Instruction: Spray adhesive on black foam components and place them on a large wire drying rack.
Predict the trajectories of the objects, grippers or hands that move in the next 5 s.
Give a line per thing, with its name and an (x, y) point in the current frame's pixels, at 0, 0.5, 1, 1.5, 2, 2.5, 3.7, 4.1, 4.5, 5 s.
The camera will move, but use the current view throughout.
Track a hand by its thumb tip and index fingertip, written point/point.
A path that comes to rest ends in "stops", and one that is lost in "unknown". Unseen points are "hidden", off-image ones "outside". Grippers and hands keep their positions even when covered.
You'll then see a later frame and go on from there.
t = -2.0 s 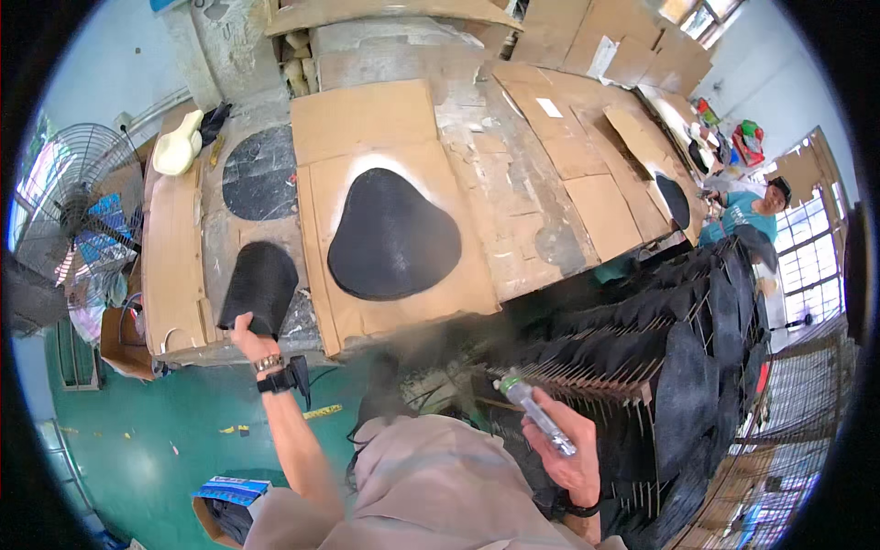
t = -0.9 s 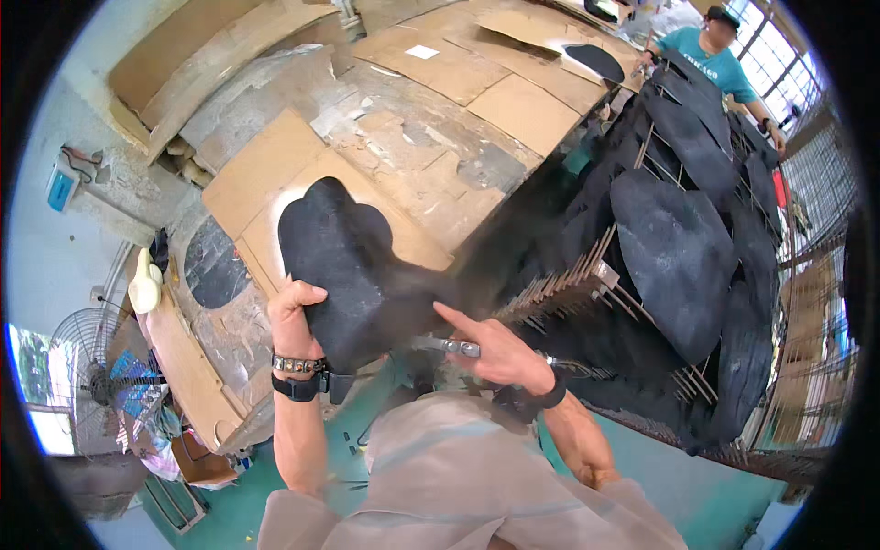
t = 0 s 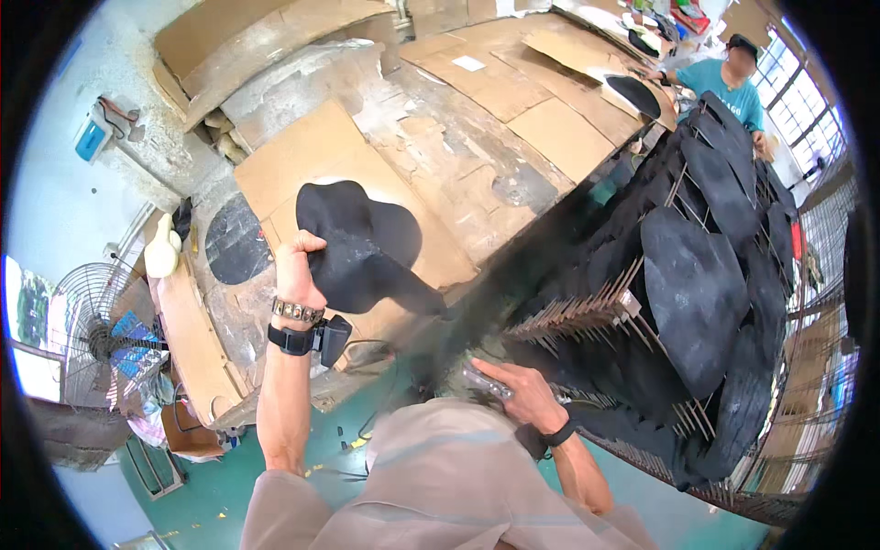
black saddle-shaped foam piece: (355, 258) (372, 231) (426, 223) (433, 187) (422, 279) (434, 309) (487, 344) (462, 344) (466, 341) (578, 305)
metal adhesive spray gun: (485, 382) (497, 378) (513, 406) (525, 419) (537, 432) (562, 446) (730, 526) (752, 520) (763, 511) (765, 499)
left hand: (320, 240)/(325, 232) (303, 220)/(336, 199) (369, 203)/(382, 215) (411, 240)/(426, 247) (364, 299)/(385, 293) (376, 333)/(387, 313) (425, 355)/(450, 317) (409, 349)/(429, 318) (428, 337)/(445, 308) (586, 281)/(594, 263)
right hand: (501, 394)/(478, 362) (512, 397)/(502, 359) (518, 420)/(521, 388) (513, 441)/(514, 413) (539, 443)/(542, 414) (562, 464)/(570, 426) (713, 538)/(752, 513) (737, 531)/(771, 510) unknown

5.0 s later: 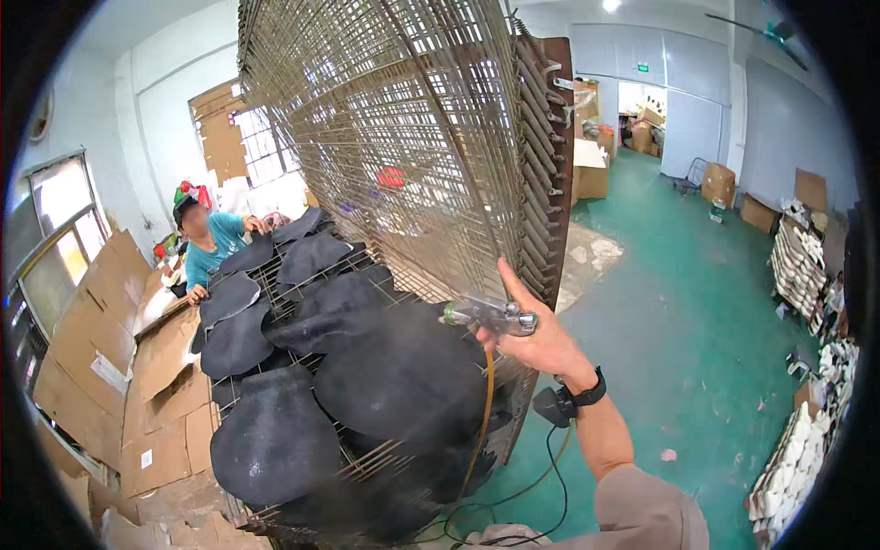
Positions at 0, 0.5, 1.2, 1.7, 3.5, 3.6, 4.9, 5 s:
black saddle-shaped foam piece: (254, 542) outside outside outside outside outside (266, 410) (299, 340)
metal adhesive spray gun: (492, 318) (486, 315) (500, 310) (499, 309) (498, 314) (497, 314) (457, 487) (465, 495)
left hand: (228, 537)/(230, 519) outside outside outside outside outside (181, 405)/(181, 397) (203, 302)/(209, 298)
right hand: (502, 339)/(501, 261) (496, 339)/(497, 258) (507, 334)/(502, 256) (508, 333)/(506, 254) (510, 339)/(506, 256) (509, 340)/(505, 257) (478, 496)/(437, 449) (482, 501)/(443, 457)

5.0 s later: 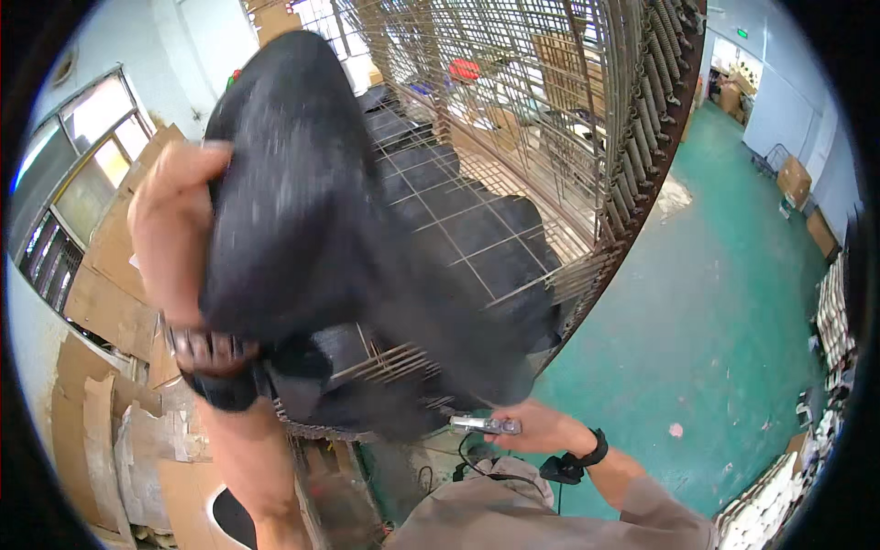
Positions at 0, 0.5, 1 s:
black saddle-shaped foam piece: (323, 227) (440, 272) (444, 273)
metal adhesive spray gun: (488, 426) (480, 443) (467, 452)
left hand: (214, 180)/(222, 176) (356, 254)/(351, 235) (363, 226)/(347, 223)
right hand: (504, 437)/(477, 378) (489, 453)/(466, 399) (483, 463)/(451, 411)

